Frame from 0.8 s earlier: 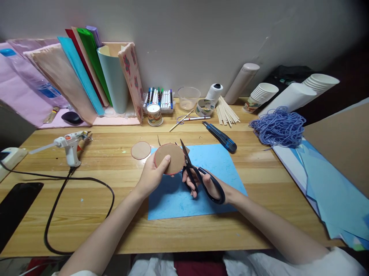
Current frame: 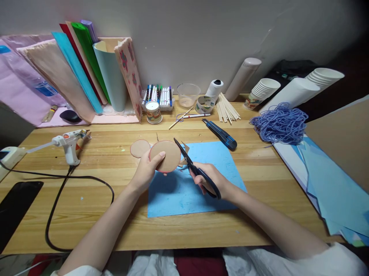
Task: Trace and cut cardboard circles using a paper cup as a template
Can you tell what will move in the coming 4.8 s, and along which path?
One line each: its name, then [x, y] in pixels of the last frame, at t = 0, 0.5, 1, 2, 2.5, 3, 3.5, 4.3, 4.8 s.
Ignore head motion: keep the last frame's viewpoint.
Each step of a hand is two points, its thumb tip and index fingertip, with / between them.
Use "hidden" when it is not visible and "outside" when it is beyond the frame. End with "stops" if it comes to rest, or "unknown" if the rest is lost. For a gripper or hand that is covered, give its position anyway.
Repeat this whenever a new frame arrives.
black scissors: [195, 170] [208, 142] [209, 146] stops
brown cardboard circle: [165, 156] [150, 142] [167, 153] [172, 155] [183, 144] [184, 140] stops
jagged cardboard scrap: [183, 159] [183, 159] [188, 142] [187, 83] [182, 87] [192, 85] [188, 69] [183, 86] [184, 98]
left hand: [166, 151]/[167, 147] [149, 139]/[150, 139] [167, 149]/[167, 147] [173, 150]/[174, 151] [185, 131]/[180, 127] [183, 83]/[186, 86] [173, 83]/[179, 74] [184, 88]/[181, 94] [180, 95]/[183, 97]
right hand: [192, 179]/[195, 180] [208, 146]/[213, 143] [176, 163]/[173, 163] [191, 80]/[191, 81] [191, 93]/[186, 87] [200, 90]/[193, 83] [203, 63]/[199, 66] [184, 85]/[184, 86] [183, 98]/[184, 97]

